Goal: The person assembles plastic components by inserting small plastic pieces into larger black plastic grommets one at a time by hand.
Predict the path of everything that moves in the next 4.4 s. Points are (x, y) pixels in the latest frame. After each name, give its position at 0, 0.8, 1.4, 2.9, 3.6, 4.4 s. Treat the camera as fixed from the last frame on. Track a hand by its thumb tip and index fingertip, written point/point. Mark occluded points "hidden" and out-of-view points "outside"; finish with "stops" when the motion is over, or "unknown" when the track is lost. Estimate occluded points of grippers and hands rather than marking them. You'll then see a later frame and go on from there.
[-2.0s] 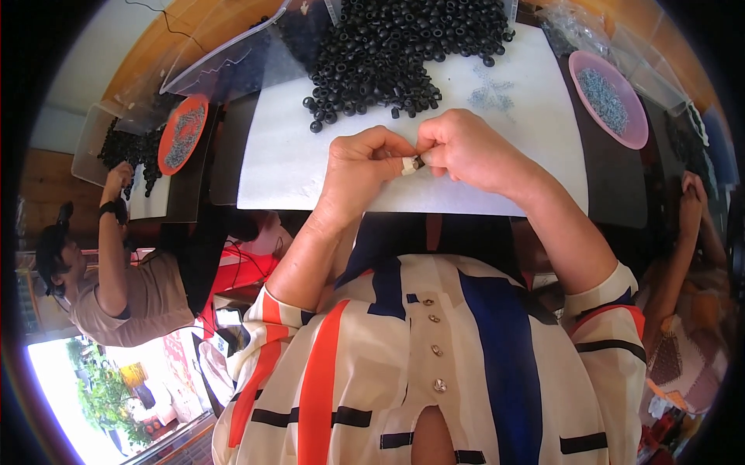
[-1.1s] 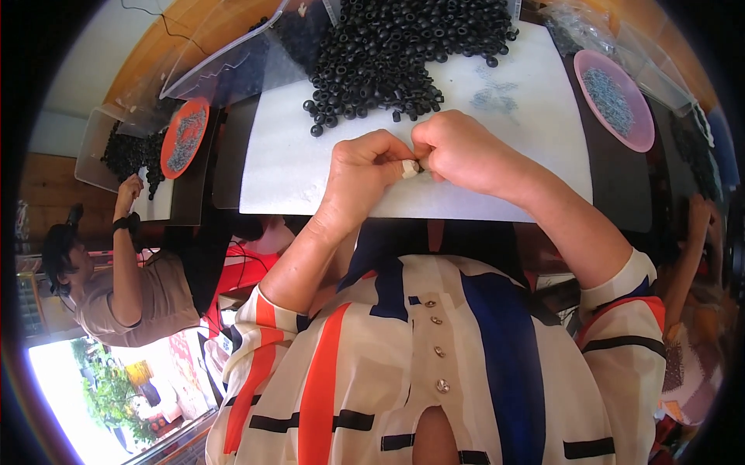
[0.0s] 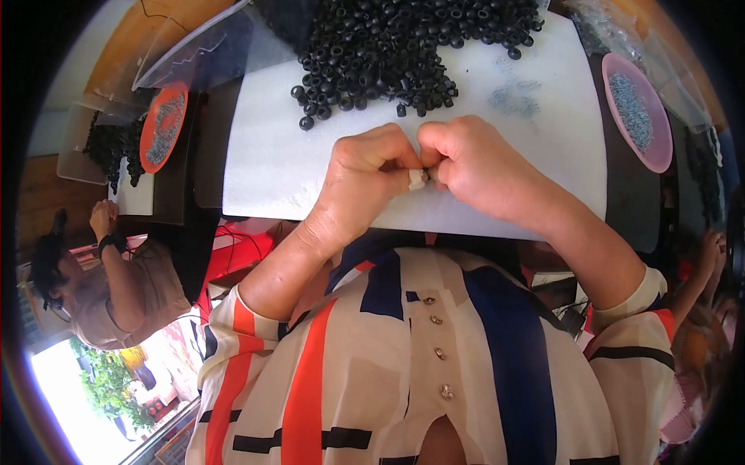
black plastic grommet: (425, 177) (424, 167) (428, 146) (443, 145) (413, 182) (392, 153)
left hand: (417, 179)/(413, 170) (417, 168)/(417, 160) (416, 149)/(414, 144) (349, 211)/(365, 225) (400, 182)/(412, 175) (386, 161)/(395, 149)
right hand: (441, 170)/(436, 171) (439, 163)/(430, 162) (450, 145)/(434, 138) (443, 164)/(435, 141) (423, 202)/(411, 178) (461, 148)/(460, 147)

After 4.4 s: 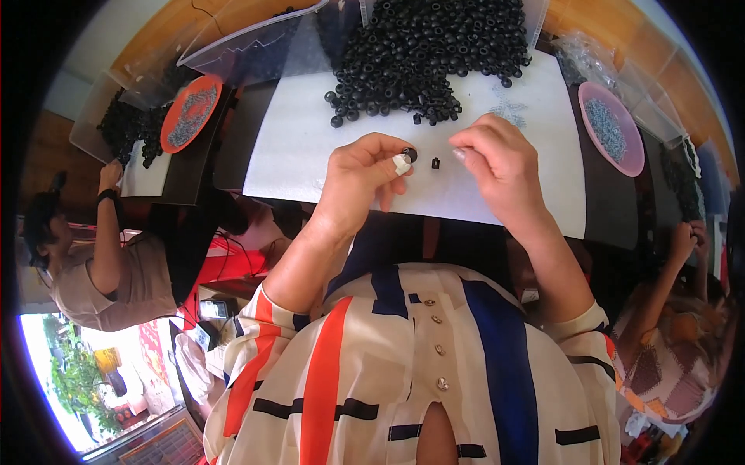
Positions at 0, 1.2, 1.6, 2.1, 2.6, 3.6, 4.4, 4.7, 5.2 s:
black plastic grommet: (409, 155) (424, 167) (423, 167) (427, 166) (431, 165) (429, 163) (423, 157) (423, 157) (422, 166)
small black plastic insert: (435, 164) (435, 164) (435, 164) hidden hidden hidden hidden (426, 149) (426, 152)
left hand: (404, 160)/(410, 153) (415, 175)/(421, 169) (417, 173)/(422, 171) (419, 175)/(423, 167) (420, 174)/(429, 165) (418, 173)/(427, 164) (414, 167)/(421, 156) (412, 167)/(421, 156) (419, 167)/(421, 160)
right hand: (465, 152)/(466, 150) (435, 175)/(434, 161) (446, 172)/(446, 159) (444, 149)/(435, 138) (461, 110)/(452, 100) (449, 131)/(442, 128) (443, 140)/(447, 141) (435, 145)/(439, 142) (425, 153)/(433, 154)

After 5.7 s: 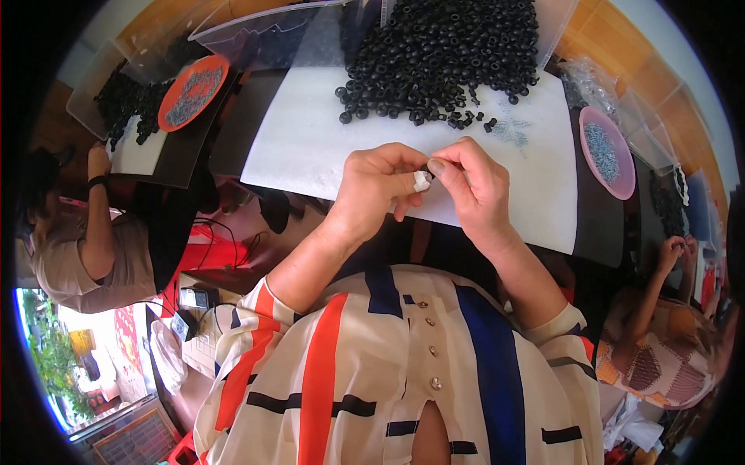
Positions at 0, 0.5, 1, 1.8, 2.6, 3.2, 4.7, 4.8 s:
left hand: (423, 174)/(427, 167) (416, 173)/(422, 165) (417, 173)/(419, 166) (416, 167)/(417, 158) (434, 178)/(438, 184) (372, 97)/(376, 98) (387, 197)/(411, 151) (376, 191)/(391, 151)
right hand: (435, 161)/(443, 164) (446, 164)/(439, 155) (435, 180)/(438, 167) (420, 179)/(426, 167) (431, 180)/(450, 171) (465, 173)/(481, 161) (502, 151)/(498, 146) (508, 148)/(504, 142)

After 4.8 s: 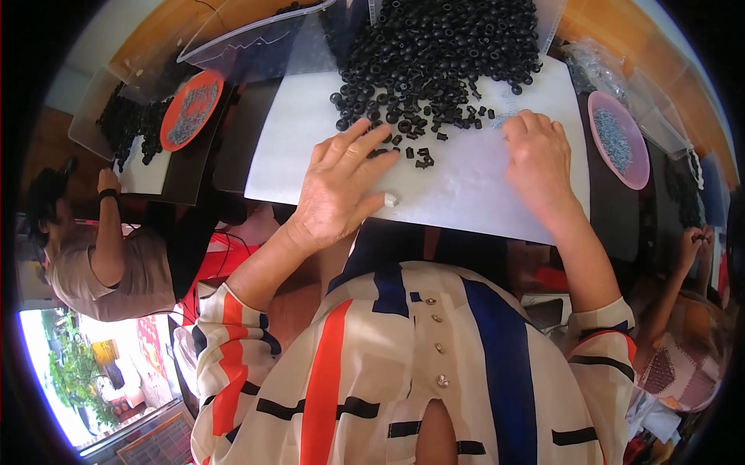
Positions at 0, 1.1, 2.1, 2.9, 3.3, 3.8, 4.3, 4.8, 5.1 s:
black plastic grommet: hidden (370, 151) (382, 176) (430, 202) (434, 194) (438, 198) (422, 186) stops
left hand: (380, 197)/(392, 156) (349, 160)/(362, 148) (370, 186)/(379, 176) (413, 204)/(425, 197) (421, 195)/(432, 191) (432, 196)/(439, 196) (418, 196)/(426, 188) (416, 195)/(424, 187) (415, 194)/(423, 180)
right hand: (516, 143)/(511, 137) (502, 166)/(502, 164) (498, 166)/(493, 157) (493, 171)/(492, 170) (442, 183)/(445, 176) (444, 205)/(447, 193) (458, 176)/(453, 167) (445, 159)/(440, 159) (446, 163)/(440, 157)

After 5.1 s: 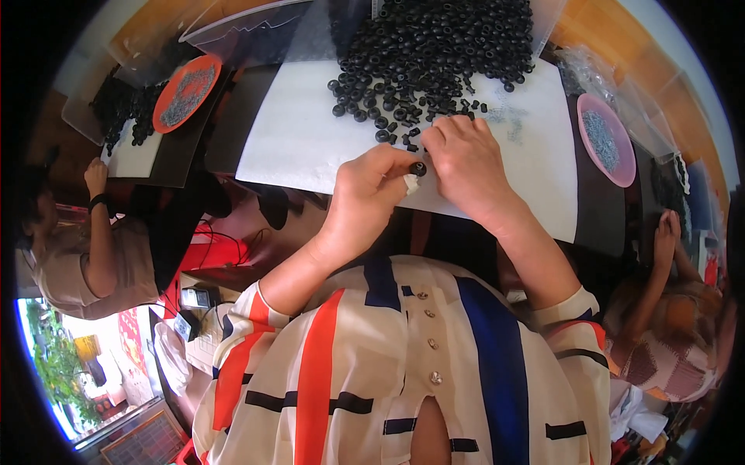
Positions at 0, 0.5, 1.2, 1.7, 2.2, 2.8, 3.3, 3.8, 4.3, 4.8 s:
black plastic grommet: (417, 170) (419, 163) (425, 160) (428, 160) (427, 161) (429, 157) (423, 156) (422, 152) (434, 151) (434, 151)
left hand: (407, 179)/(416, 167) (412, 175)/(415, 163) (420, 170)/(422, 157) (424, 165)/(427, 158) (423, 164)/(427, 157) (423, 163)/(425, 153) (419, 160)/(421, 153) (414, 154)/(419, 146) (422, 156)/(432, 155) (428, 155)/(435, 162)
right hand: (438, 153)/(432, 146) (440, 155)/(437, 149) (435, 153)/(442, 148) (441, 151)/(448, 146) (442, 154)/(449, 152) (448, 157)/(442, 146) (428, 159)/(433, 152) (430, 168)/(426, 146) (437, 153)/(441, 145) (433, 155)/(442, 145)

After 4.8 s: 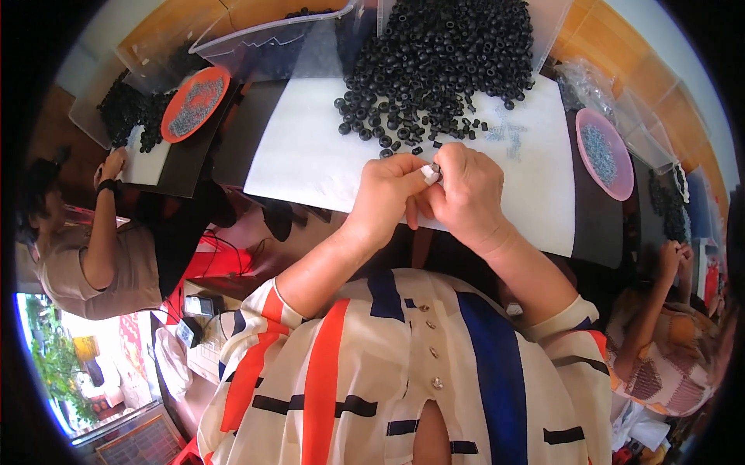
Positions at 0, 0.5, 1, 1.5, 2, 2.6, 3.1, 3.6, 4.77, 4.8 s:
black plastic grommet: (435, 169) (427, 175) (429, 178) (428, 178) (428, 179) (443, 198) hidden hidden hidden hidden
left hand: (429, 172)/(436, 179) (418, 171)/(426, 180) (426, 174)/(430, 186) (417, 173)/(426, 184) (419, 171)/(427, 182) (410, 198)/(421, 186) (419, 193)/(441, 184) (424, 195)/(443, 184) (423, 189)/(441, 180) (422, 189)/(441, 181)
right hand: (434, 172)/(442, 163) (416, 176)/(436, 172) (417, 179)/(441, 173) (414, 183)/(440, 177) (405, 187)/(438, 176) (432, 208)/(446, 194) (440, 213)/(444, 189) (438, 211)/(441, 181) (437, 200)/(446, 181) (437, 201)/(446, 181)

